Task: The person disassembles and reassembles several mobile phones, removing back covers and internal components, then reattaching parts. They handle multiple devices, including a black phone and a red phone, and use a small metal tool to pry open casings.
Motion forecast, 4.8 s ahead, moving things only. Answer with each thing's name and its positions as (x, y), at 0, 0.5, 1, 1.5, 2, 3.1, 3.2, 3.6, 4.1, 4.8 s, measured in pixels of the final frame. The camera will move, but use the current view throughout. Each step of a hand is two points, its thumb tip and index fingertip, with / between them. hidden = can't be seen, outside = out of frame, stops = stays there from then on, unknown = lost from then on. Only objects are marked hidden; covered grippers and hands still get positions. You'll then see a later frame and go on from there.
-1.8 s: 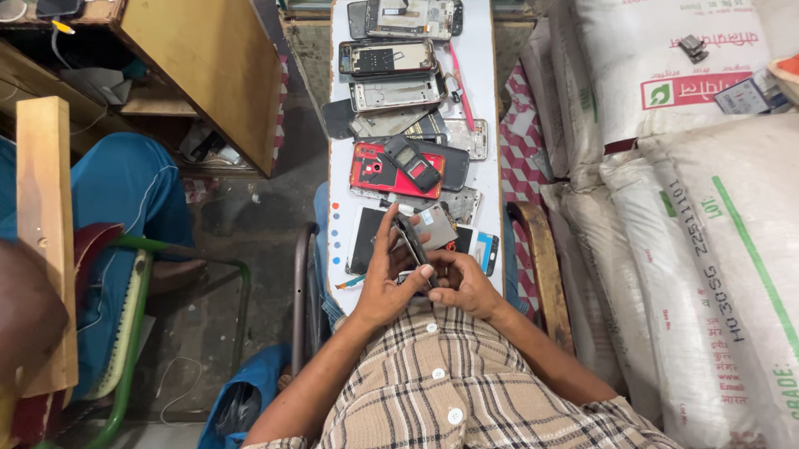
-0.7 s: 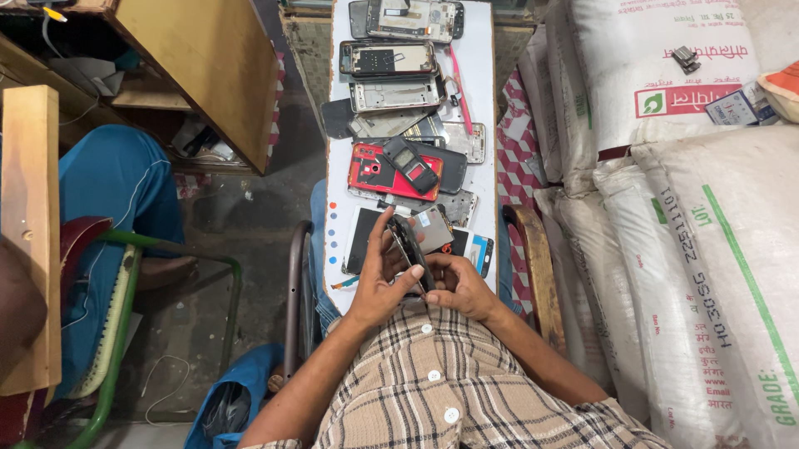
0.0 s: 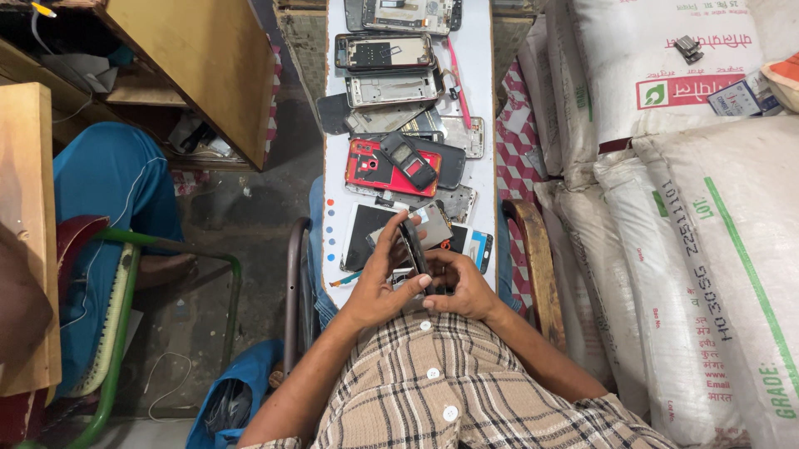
black phone display panel with flex cable: (412, 253) (411, 252) (411, 253) (412, 251) (389, 246) (380, 240) (382, 242) (380, 231) (379, 216) (386, 211)
black phone body with exposed circuit board: (418, 252) (417, 251) (420, 251) (418, 250) (443, 242) (457, 231) (459, 232) (467, 226) (454, 236) (435, 241)
left hand: (428, 280)/(402, 212) (425, 278)/(399, 210) (427, 281)/(405, 213) (428, 281)/(399, 208) (407, 264)/(377, 201) (388, 246)/(391, 220) (388, 249)/(385, 217) (394, 263)/(396, 225) (411, 243)/(384, 201) (423, 238)/(404, 207)
right hand: (427, 302)/(416, 261) (426, 301)/(416, 256) (426, 303)/(418, 255) (426, 305)/(422, 255) (440, 283)/(435, 238) (496, 262)/(433, 248) (499, 262)/(439, 243) (511, 253)/(442, 251) (497, 263)/(438, 243) (452, 262)/(435, 246)

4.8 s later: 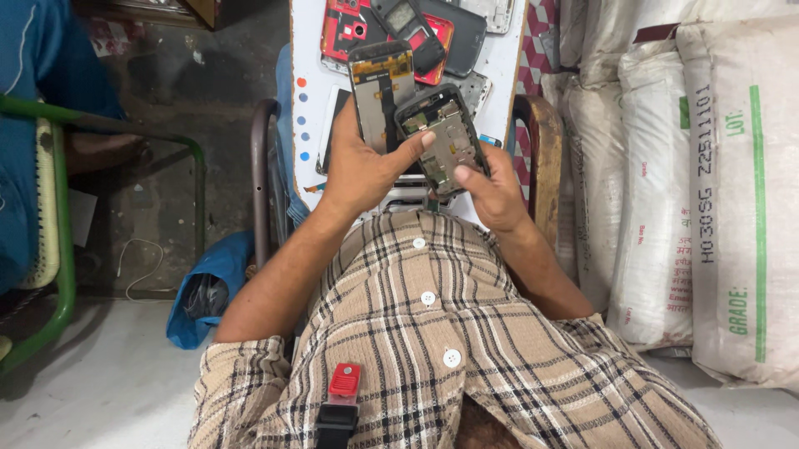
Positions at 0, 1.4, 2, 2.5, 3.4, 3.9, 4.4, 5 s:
black phone display panel with flex cable: (382, 95) (388, 113) (391, 113) (406, 125) (404, 140) (407, 135) (411, 147) (405, 145)
black phone body with exposed circuit board: (442, 141) (446, 155) (443, 142) (448, 152) (454, 144) (452, 139) (461, 144) (452, 140)
left hand: (429, 136)/(406, 92) (426, 137)/(412, 110) (437, 151)/(417, 123) (442, 155)/(428, 121) (444, 178)/(428, 134) (435, 176)/(417, 134) (449, 197)/(437, 137) (439, 184)/(429, 145)
right hand: (460, 169)/(439, 147) (458, 118)/(456, 116) (462, 113)/(467, 120) (436, 127)/(445, 108) (452, 115)/(461, 99) (442, 135)/(463, 76) (458, 137)/(480, 85) (446, 132)/(470, 75)

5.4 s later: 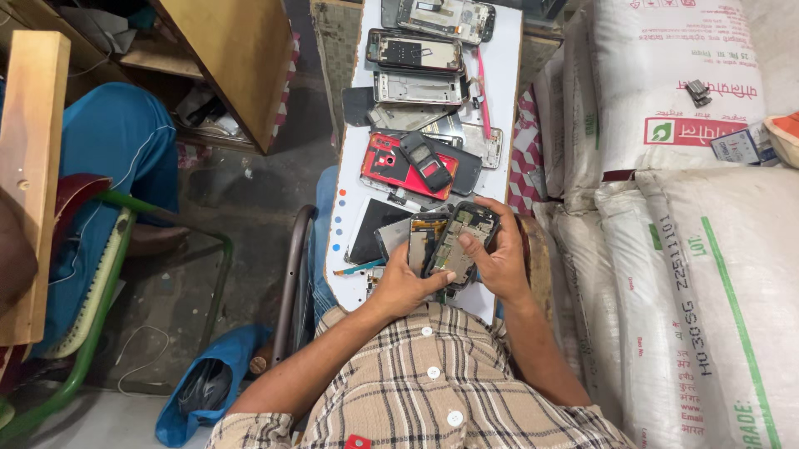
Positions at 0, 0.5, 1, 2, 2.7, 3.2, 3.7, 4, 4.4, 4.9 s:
right hand: (461, 236)/(477, 201) (477, 232)/(484, 199) (473, 229)/(483, 196) (473, 219)/(478, 209) (474, 216)/(479, 208) (477, 214)/(477, 209) (474, 217)/(475, 210) (476, 220)/(479, 211) (477, 221)/(480, 214) (484, 221)/(486, 213)

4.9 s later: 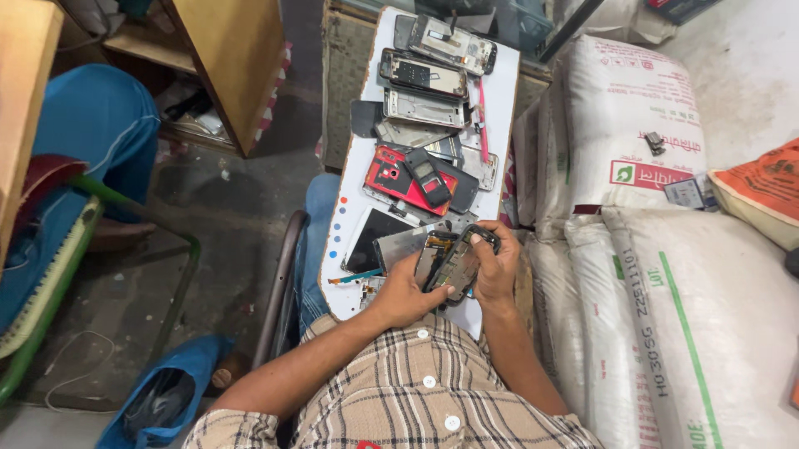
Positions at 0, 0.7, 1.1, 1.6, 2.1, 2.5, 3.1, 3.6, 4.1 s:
black phone display panel with flex cable: (433, 259) (433, 262) (440, 265) (425, 262) (404, 245) (408, 247) (405, 248) (401, 243) (398, 235)
black phone body with exposed circuit board: (463, 262) (461, 265) (471, 269) (459, 267) (441, 239) (443, 243) (443, 240) (459, 235) (467, 244)
left hand: (452, 289)/(448, 259) (451, 292)/(448, 265) (456, 296)/(454, 267) (449, 291)/(446, 262) (438, 267)/(431, 248) (437, 272)/(428, 250) (434, 268)/(427, 249) (405, 253)/(412, 233) (395, 240)/(408, 219)
right hand: (474, 237)/(475, 229) (474, 239)/(474, 230) (476, 241)/(477, 235) (466, 239)/(470, 228) (450, 254)/(451, 243) (451, 257)/(452, 249) (447, 264)/(454, 244) (459, 260)/(466, 240) (459, 266)/(472, 234)

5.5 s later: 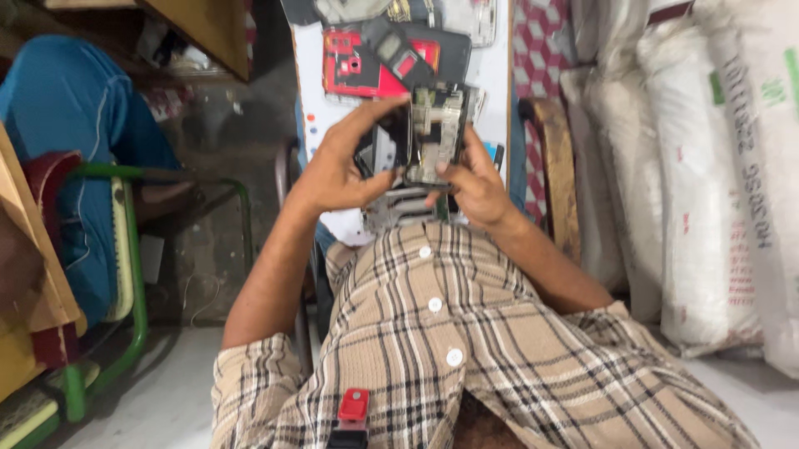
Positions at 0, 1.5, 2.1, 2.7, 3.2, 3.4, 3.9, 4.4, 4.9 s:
black phone display panel with flex cable: (407, 137) (361, 133) (427, 168) (416, 135) (396, 169) (396, 165) (394, 161) (405, 161) (413, 156)
black phone body with exposed circuit board: (437, 135) (432, 141) (440, 123) (447, 121) (419, 140) (411, 141) (394, 143) (376, 145) (383, 142)
left hand: (390, 174)/(402, 95) (371, 129)/(370, 94) (412, 156)/(437, 132) (374, 135)/(334, 71) (332, 173)/(409, 99) (341, 157)/(402, 112) (343, 144)/(395, 104) (383, 157)/(395, 105) (391, 167)/(400, 101)
right hand: (441, 165)/(446, 109) (436, 170)/(429, 122) (443, 165)/(437, 140) (445, 167)/(439, 170) (428, 189)/(412, 180) (426, 188)/(409, 174) (421, 178)/(408, 168) (402, 207)/(414, 151) (417, 197)/(422, 148)

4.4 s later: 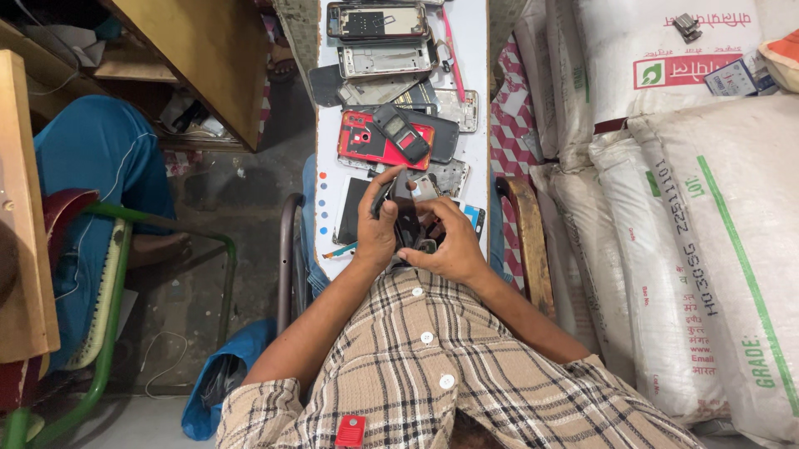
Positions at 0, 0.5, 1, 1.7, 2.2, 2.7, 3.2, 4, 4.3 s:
black phone display panel with flex cable: (407, 215) (415, 211) (420, 208) (444, 193) (434, 200) (447, 192) (463, 184) (411, 215) (432, 208)
black phone body with exposed circuit board: (385, 200) (391, 197) (396, 197) (399, 216) (401, 216) (398, 216) (395, 211) (380, 197) (387, 207)
left hand: (391, 208)/(401, 170) (398, 215)/(405, 167) (417, 203)/(410, 163) (349, 174)/(398, 162) (354, 178)/(401, 166) (350, 177)/(396, 167) (390, 209)/(388, 163) (396, 196)/(392, 168) (386, 203)/(384, 156)
right hand: (402, 255)/(415, 208) (415, 247)/(421, 206) (429, 246)/(424, 203) (465, 227)/(436, 207) (437, 235)/(432, 192) (463, 229)/(443, 200) (468, 233)/(457, 193) (415, 236)/(421, 215) (442, 215)/(437, 200)

